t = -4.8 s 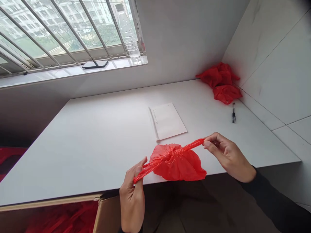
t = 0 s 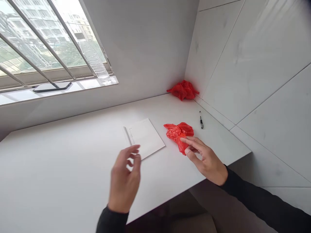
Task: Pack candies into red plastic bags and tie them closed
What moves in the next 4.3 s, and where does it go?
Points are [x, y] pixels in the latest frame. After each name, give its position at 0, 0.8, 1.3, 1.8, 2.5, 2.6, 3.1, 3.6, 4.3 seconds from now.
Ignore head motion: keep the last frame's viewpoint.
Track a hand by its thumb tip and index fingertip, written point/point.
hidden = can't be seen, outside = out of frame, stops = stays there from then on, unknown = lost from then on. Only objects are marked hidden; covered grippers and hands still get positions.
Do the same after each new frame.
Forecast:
red plastic bag with candies: [180, 135] [172, 180] [168, 185] [158, 191] [139, 213] [140, 205] [143, 203] [151, 205] [151, 197]
right hand: [187, 151]/[180, 141] [189, 159]/[186, 160] [181, 157]/[182, 158] [188, 152]/[188, 156] [185, 180]/[182, 173] [169, 186]/[159, 181] [170, 206]/[172, 215] [175, 180]/[164, 167] [171, 180]/[163, 170]

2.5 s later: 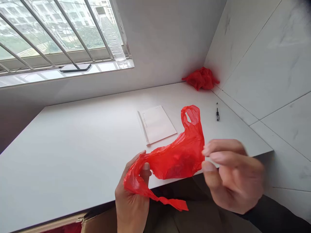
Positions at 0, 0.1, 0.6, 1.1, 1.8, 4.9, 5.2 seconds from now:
red plastic bag with candies: [175, 160] [168, 161] [166, 164] [170, 170] [168, 165] [170, 168] [168, 167]
left hand: [147, 166]/[145, 155] [146, 170]/[144, 159] [149, 171]/[145, 172] [160, 169]/[149, 159] [160, 170]/[151, 169] [157, 165]/[141, 158] [156, 163]/[142, 157]
right hand: [200, 157]/[202, 148] [182, 161]/[174, 154] [182, 178]/[182, 186] [185, 160]/[175, 148] [180, 161]/[172, 151] [186, 165]/[183, 167] [174, 171]/[170, 168]

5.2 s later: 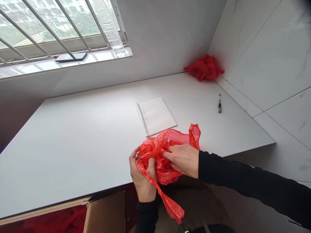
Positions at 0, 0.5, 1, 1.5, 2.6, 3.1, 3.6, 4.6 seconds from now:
red plastic bag with candies: [164, 157] [167, 156] [164, 157] [165, 156] [161, 171] [178, 215] [169, 208] [176, 222]
left hand: [154, 154]/[140, 148] [154, 151]/[144, 144] [133, 152]/[139, 149] [139, 172]/[131, 156] unknown
right hand: [171, 161]/[168, 159] [180, 151]/[176, 149] [180, 159]/[179, 158] [191, 133]/[187, 124] [206, 133]/[200, 133] [219, 165]/[207, 183] [167, 204]/[171, 205] [164, 207]/[155, 189]

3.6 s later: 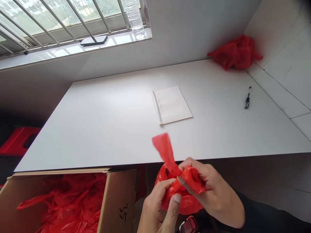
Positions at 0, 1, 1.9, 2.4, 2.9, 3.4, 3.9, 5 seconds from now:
red plastic bag with candies: [179, 189] [185, 202] [172, 193] [167, 191] [170, 160] [174, 148] [172, 149] [169, 149]
left hand: [179, 195]/[181, 193] [171, 189]/[177, 189] [168, 190]/[167, 179] [171, 193]/[173, 190] [182, 171]/[188, 152] [152, 148]/[155, 142] [147, 148]/[150, 144] [151, 147]/[155, 139]
right hand: [178, 184]/[181, 187] [176, 187]/[167, 170] [175, 179]/[163, 178] [176, 186]/[178, 187] [189, 161]/[177, 144] [200, 129]/[198, 132] [201, 128]/[195, 127] [199, 114]/[197, 126]

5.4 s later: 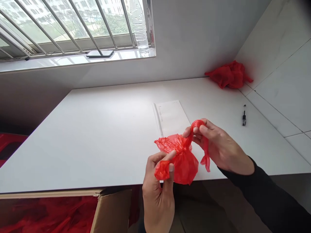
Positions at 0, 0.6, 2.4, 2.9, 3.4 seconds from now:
red plastic bag with candies: [180, 160] [185, 162] [174, 192] [171, 197] [172, 171]
left hand: [172, 166]/[173, 153] [154, 165]/[165, 159] [153, 183]/[164, 179] [153, 196]/[176, 182] [154, 164]/[160, 164]
right hand: [203, 126]/[197, 135] [197, 146]/[193, 141] unknown

